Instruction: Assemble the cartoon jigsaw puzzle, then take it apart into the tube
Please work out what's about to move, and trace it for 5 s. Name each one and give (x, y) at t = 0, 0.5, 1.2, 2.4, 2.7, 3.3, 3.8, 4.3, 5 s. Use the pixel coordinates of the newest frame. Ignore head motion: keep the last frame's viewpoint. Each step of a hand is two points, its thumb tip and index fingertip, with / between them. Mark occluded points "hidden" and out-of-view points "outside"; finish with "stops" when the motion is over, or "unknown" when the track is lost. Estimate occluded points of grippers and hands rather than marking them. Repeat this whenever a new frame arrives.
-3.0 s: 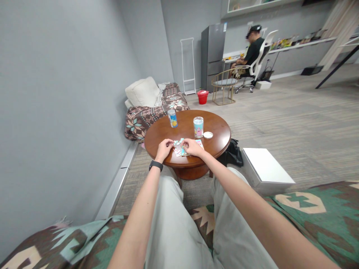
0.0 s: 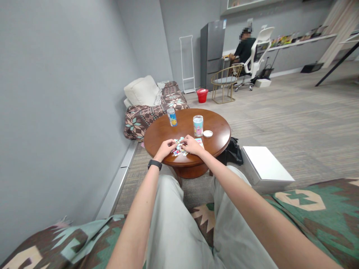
left hand: (179, 144)/(177, 146) (179, 145)/(177, 146) (177, 143)/(177, 144) (174, 144)/(174, 143) (173, 144)/(174, 142) (182, 151)/(180, 148) (182, 153)/(183, 148) (180, 150)/(180, 148) (181, 150)/(181, 147)

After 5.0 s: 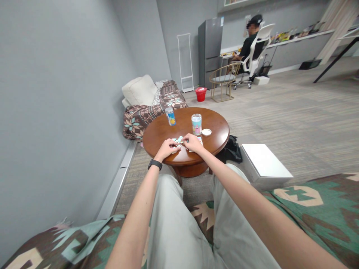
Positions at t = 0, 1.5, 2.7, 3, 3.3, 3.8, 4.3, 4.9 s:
left hand: (180, 149)/(180, 146) (173, 141)/(175, 141) (172, 147)/(172, 148) (176, 151)/(174, 148) (177, 150)/(176, 148) (175, 147)/(173, 145) (179, 141)/(178, 140) (173, 140)/(172, 139)
right hand: (185, 142)/(181, 142) (182, 141)/(181, 143) (185, 141)/(183, 142) (185, 142)/(183, 142) (185, 142)/(183, 142) (185, 142)/(183, 143) (178, 144)/(179, 145) (180, 142)/(180, 144)

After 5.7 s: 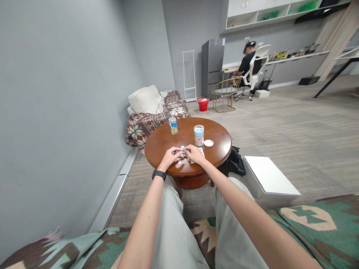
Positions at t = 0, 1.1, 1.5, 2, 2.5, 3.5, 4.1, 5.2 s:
left hand: (182, 153)/(182, 152) (177, 150)/(177, 149) (179, 157)/(177, 156) (182, 162)/(178, 159) (181, 152)/(179, 151) (178, 156)/(176, 152) (183, 166)/(180, 165) (190, 158)/(188, 156)
right hand: (185, 151)/(182, 151) (188, 151)/(184, 151) (188, 150)/(184, 151) (188, 150)/(184, 152) (184, 153)/(183, 154) (186, 150)/(184, 151) (194, 143)/(190, 145) (195, 145)/(191, 149)

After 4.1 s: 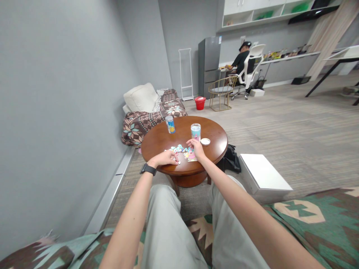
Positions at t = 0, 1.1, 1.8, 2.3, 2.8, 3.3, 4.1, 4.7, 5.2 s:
cartoon jigsaw puzzle pieces: (183, 152) (185, 153) (188, 153) (189, 154) (192, 154) (192, 155) (189, 154) (190, 154) (186, 153)
left hand: (180, 165)/(177, 164) (187, 157)/(185, 155) (193, 157)/(188, 155) (187, 155)/(185, 156) (189, 155)/(186, 153) (188, 154)/(188, 152) (181, 152)/(182, 153) (186, 155)/(185, 156) (186, 151)/(183, 153)
right hand: (191, 142)/(187, 144) (192, 144)/(188, 147) (192, 150)/(189, 149) (192, 152)/(190, 152) (196, 149)/(193, 149) (193, 151)/(191, 151) (196, 149)/(192, 150) (197, 150)/(192, 151) (184, 156)/(187, 155)

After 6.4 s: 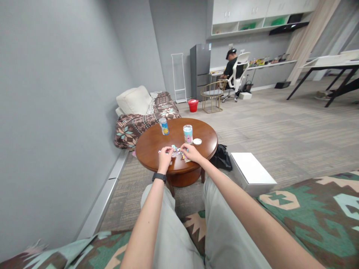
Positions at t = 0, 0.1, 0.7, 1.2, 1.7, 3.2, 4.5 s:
cartoon jigsaw puzzle pieces: (177, 152) (178, 152) (179, 153) (183, 153) (186, 155) stops
left hand: (173, 149)/(173, 150) (176, 151)/(175, 150) (176, 150)/(176, 150) (180, 154)/(180, 151) (185, 157)/(183, 154) (185, 157)/(187, 156) (185, 157)/(186, 156)
right hand: (181, 150)/(180, 151) (181, 150)/(180, 150) (183, 149)/(181, 151) (188, 150)/(184, 147) (192, 151)/(187, 148) (187, 151)/(186, 150) (188, 151)/(186, 152)

